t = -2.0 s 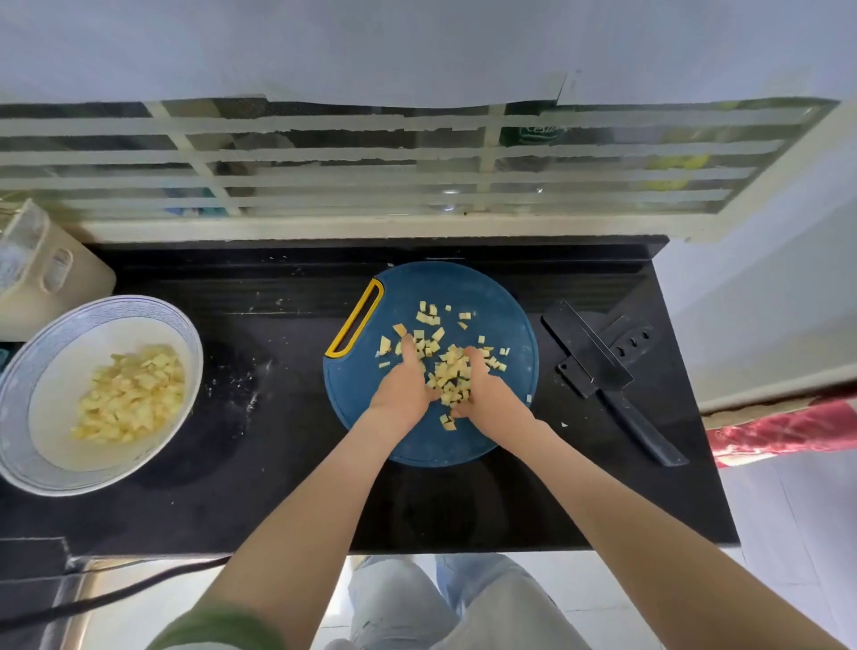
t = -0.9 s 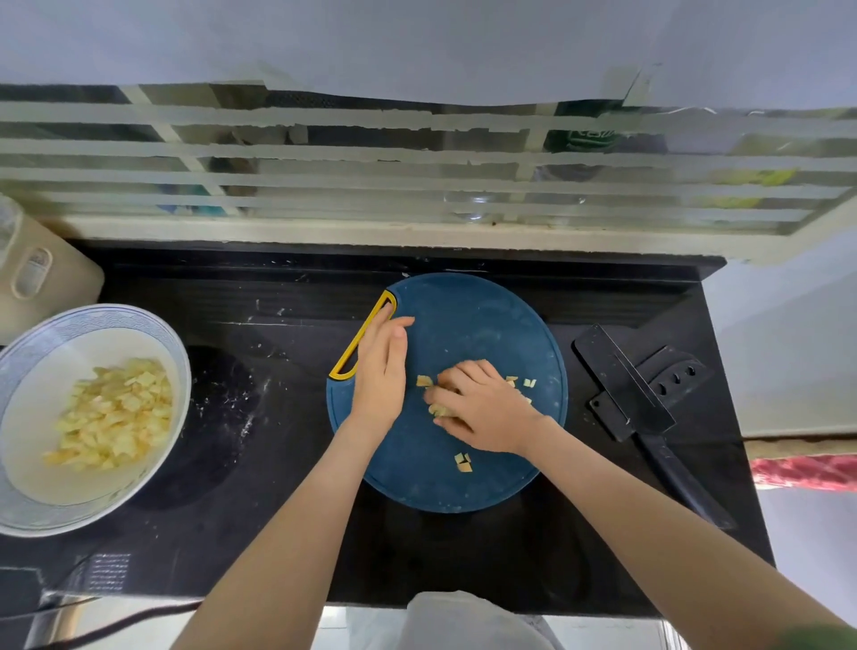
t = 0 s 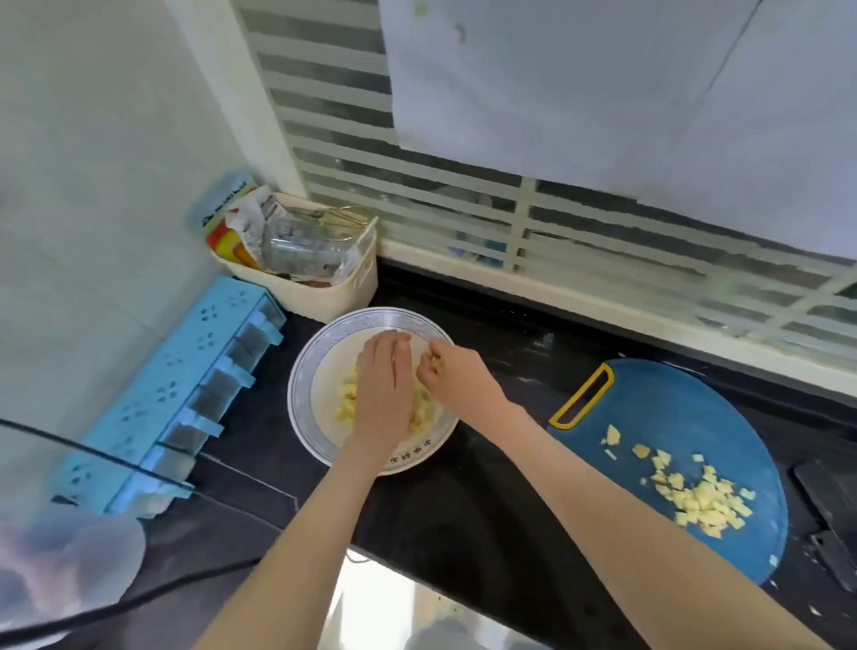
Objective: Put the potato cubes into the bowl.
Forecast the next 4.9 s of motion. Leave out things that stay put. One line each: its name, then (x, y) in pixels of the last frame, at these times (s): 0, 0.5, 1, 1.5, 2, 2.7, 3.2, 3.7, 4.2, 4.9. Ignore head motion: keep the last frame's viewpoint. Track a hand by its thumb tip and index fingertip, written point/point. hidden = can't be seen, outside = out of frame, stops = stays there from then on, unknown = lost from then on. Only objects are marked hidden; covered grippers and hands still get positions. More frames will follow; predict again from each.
diced potato cubes: (428, 365) (370, 390) (370, 390) (660, 484) (612, 472) (612, 480) (612, 452) (547, 361) (660, 492) (660, 492)
left hand: (397, 346)/(411, 340) (325, 367)/(337, 349) (386, 356)/(398, 320) (596, 415)/(611, 389) (608, 429)/(613, 427) (611, 429)/(619, 416) (581, 422)/(588, 408) (487, 358)/(497, 341) (331, 370)/(341, 343) (371, 370)/(378, 349)
right hand: (424, 358)/(435, 371) (374, 342)/(377, 348) (404, 354)/(398, 334) (703, 454)/(731, 440) (597, 472)/(624, 417) (617, 504)/(610, 475) (630, 445)/(643, 441) (537, 356)/(537, 356) (392, 355)/(388, 356) (396, 342)/(397, 352)

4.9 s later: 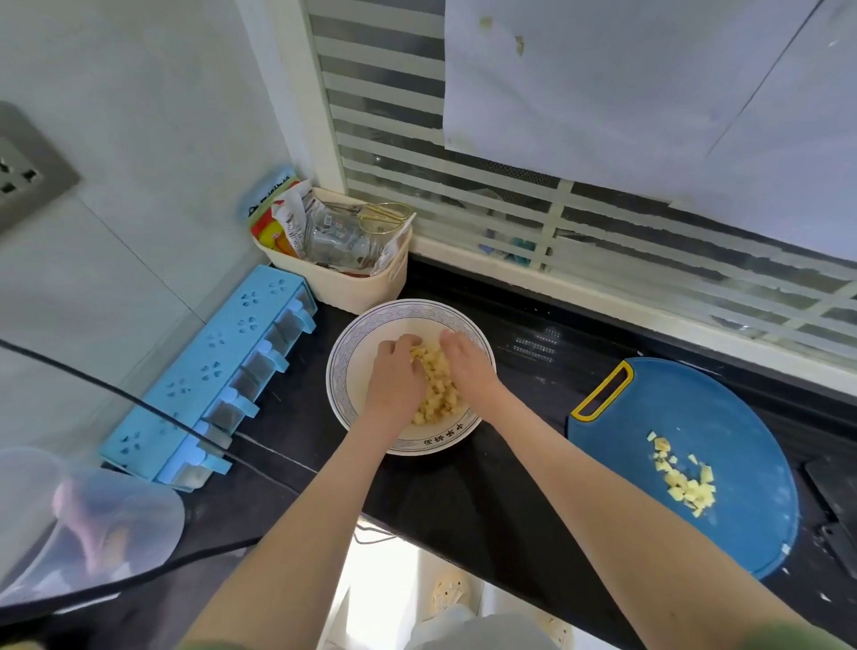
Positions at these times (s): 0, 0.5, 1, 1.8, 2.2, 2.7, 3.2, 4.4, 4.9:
diced potato cubes: (434, 379) (434, 379) (434, 379) (434, 379) (434, 379) (668, 456) (658, 451) (624, 415) (416, 371)
left hand: (415, 358)/(421, 338) (441, 379)/(444, 377) (418, 354)/(423, 340) (422, 395)/(442, 367) (416, 372)/(422, 361) (564, 394)/(572, 382) (621, 444)/(619, 434) (583, 385)/(590, 381) (385, 349)/(393, 339)
right hand: (440, 332)/(436, 343) (465, 313)/(430, 323) (437, 370)/(438, 349) (420, 373)/(438, 340) (455, 353)/(455, 383) (671, 447)/(678, 436) (642, 475)/(671, 432) (644, 405)/(654, 408) (423, 346)/(417, 346)

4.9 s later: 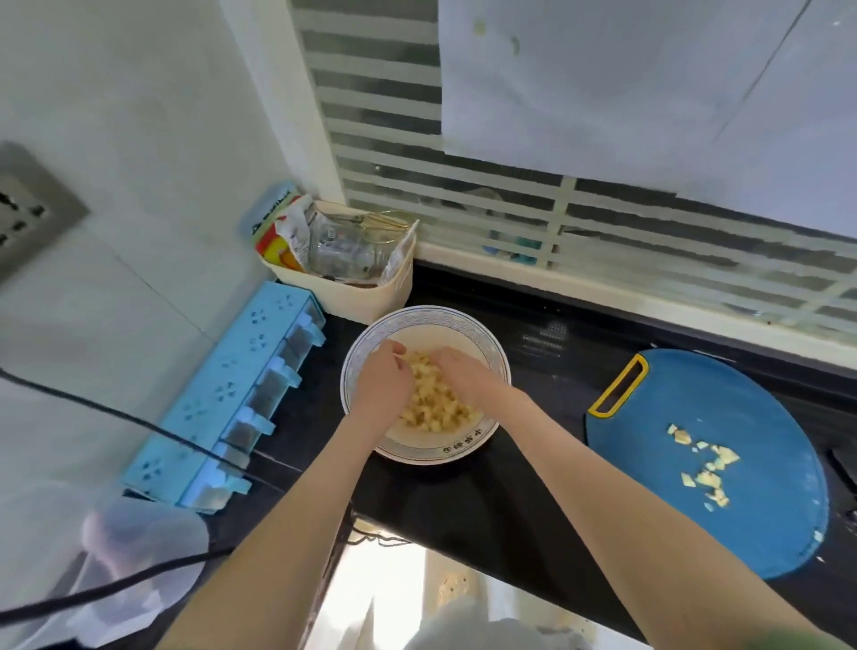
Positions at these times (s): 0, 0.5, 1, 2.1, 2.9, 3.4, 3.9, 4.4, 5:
diced potato cubes: (428, 378) (705, 469) (705, 469) (689, 445) (437, 372) (703, 479) (703, 479) (696, 474) (709, 481)
left hand: (397, 359)/(404, 348) (440, 352)/(447, 338) (604, 412)/(611, 389) (641, 425)/(643, 417) (397, 361)/(407, 351) (476, 355)/(487, 347) (640, 452)/(640, 434) (689, 459)/(683, 441) (652, 438)/(653, 440)
right hand: (435, 353)/(428, 353) (478, 361)/(470, 356) (685, 510)/(745, 487) (699, 464)/(689, 446) (452, 375)/(434, 362) (526, 359)/(515, 352) (754, 460)/(739, 432) (686, 490)/(683, 437) (721, 471)/(717, 460)

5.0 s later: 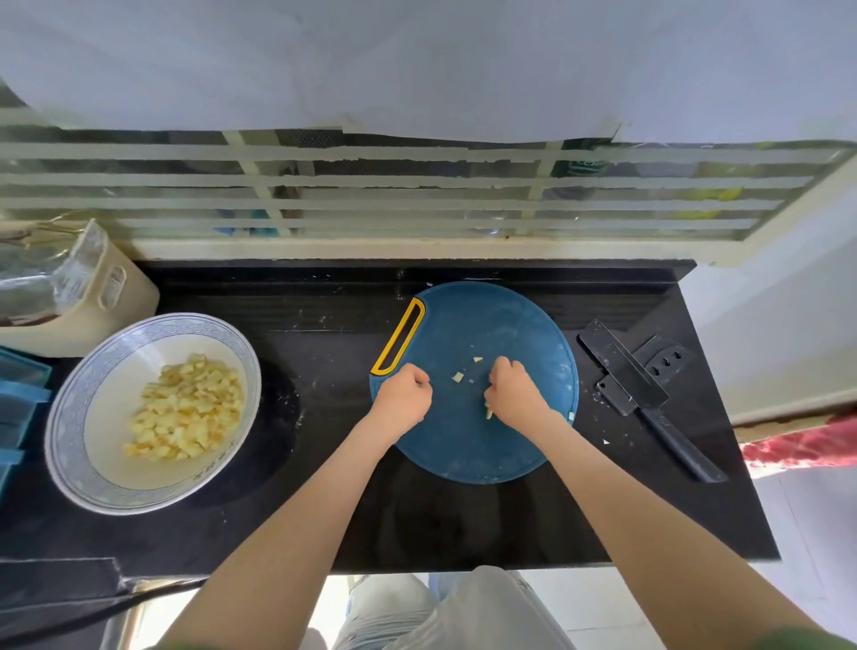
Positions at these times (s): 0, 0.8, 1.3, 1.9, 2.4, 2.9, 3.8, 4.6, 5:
diced potato cubes: (490, 399) (159, 403) (444, 416) (483, 387) (500, 397) (517, 406) (426, 353) (185, 410) (185, 410)
left hand: (424, 382)/(429, 381) (138, 402)/(154, 382) (181, 376)/(199, 357) (436, 375)/(439, 350) (473, 379)/(472, 365) (496, 401)/(492, 390) (380, 357)/(378, 354) (122, 378)/(131, 363) (158, 370)/(173, 351)
right hand: (495, 387)/(493, 378) (193, 389)/(171, 385) (233, 368)/(221, 364) (487, 400)/(485, 371) (495, 398)/(492, 380) (511, 408)/(508, 399) (421, 346)/(426, 348) (200, 378)/(181, 361) (222, 378)/(189, 345)

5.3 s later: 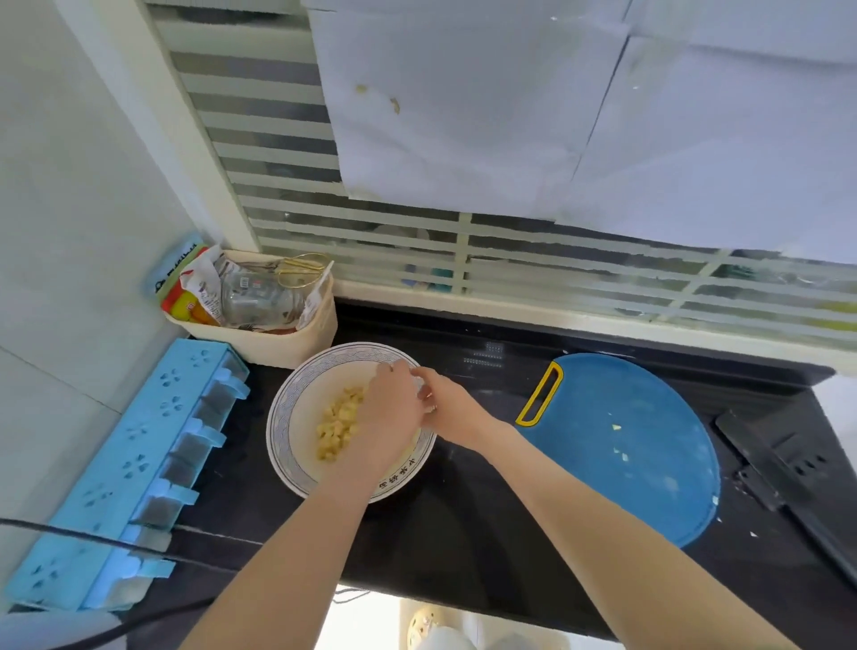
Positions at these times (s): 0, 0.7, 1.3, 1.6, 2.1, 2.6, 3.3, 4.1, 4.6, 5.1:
black kitchen knife: (783, 493) (783, 493) (843, 506) outside (821, 457) (723, 485) (734, 508) (735, 494) (739, 500) (745, 505)
black knife sheath with holes: (795, 464) (795, 464) (795, 464) (788, 472) (689, 425) (574, 446) (557, 459) (545, 441) (554, 439) (562, 437)
left hand: (400, 385)/(400, 361) (717, 454)/(702, 450) (786, 501)/(745, 457) (802, 504)/(753, 454) (689, 454)/(659, 411) (527, 455)/(530, 417) (518, 454)/(505, 456) (494, 434)/(493, 420) unknown
right hand: (418, 415)/(408, 371) (758, 456)/(765, 455) (835, 513)/(855, 515) outside (820, 455)/(834, 488) (720, 480)/(759, 508) (734, 496)/(773, 537) (733, 484)/(772, 526) (734, 489)/(777, 531) (739, 494)/(787, 535)

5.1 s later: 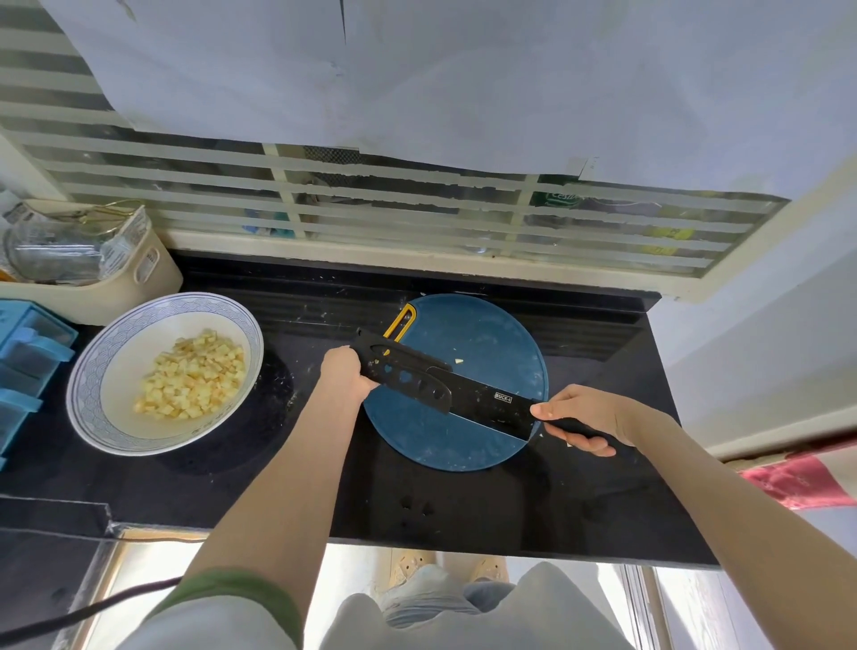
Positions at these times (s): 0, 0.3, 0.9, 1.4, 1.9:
black kitchen knife: (530, 414) (522, 416) (507, 399) (502, 391) (475, 405)
black knife sheath with holes: (404, 374) (411, 372) (436, 363) (449, 371) (432, 401)
left hand: (356, 358)/(362, 359) (362, 350)/(371, 339) (369, 323)/(382, 331) (379, 334)/(385, 340) (384, 379)/(373, 389)
right hand: (531, 405)/(562, 437) (522, 408)/(550, 440) (511, 395)/(532, 426) (506, 386)/(525, 417) (476, 399)/(497, 410)

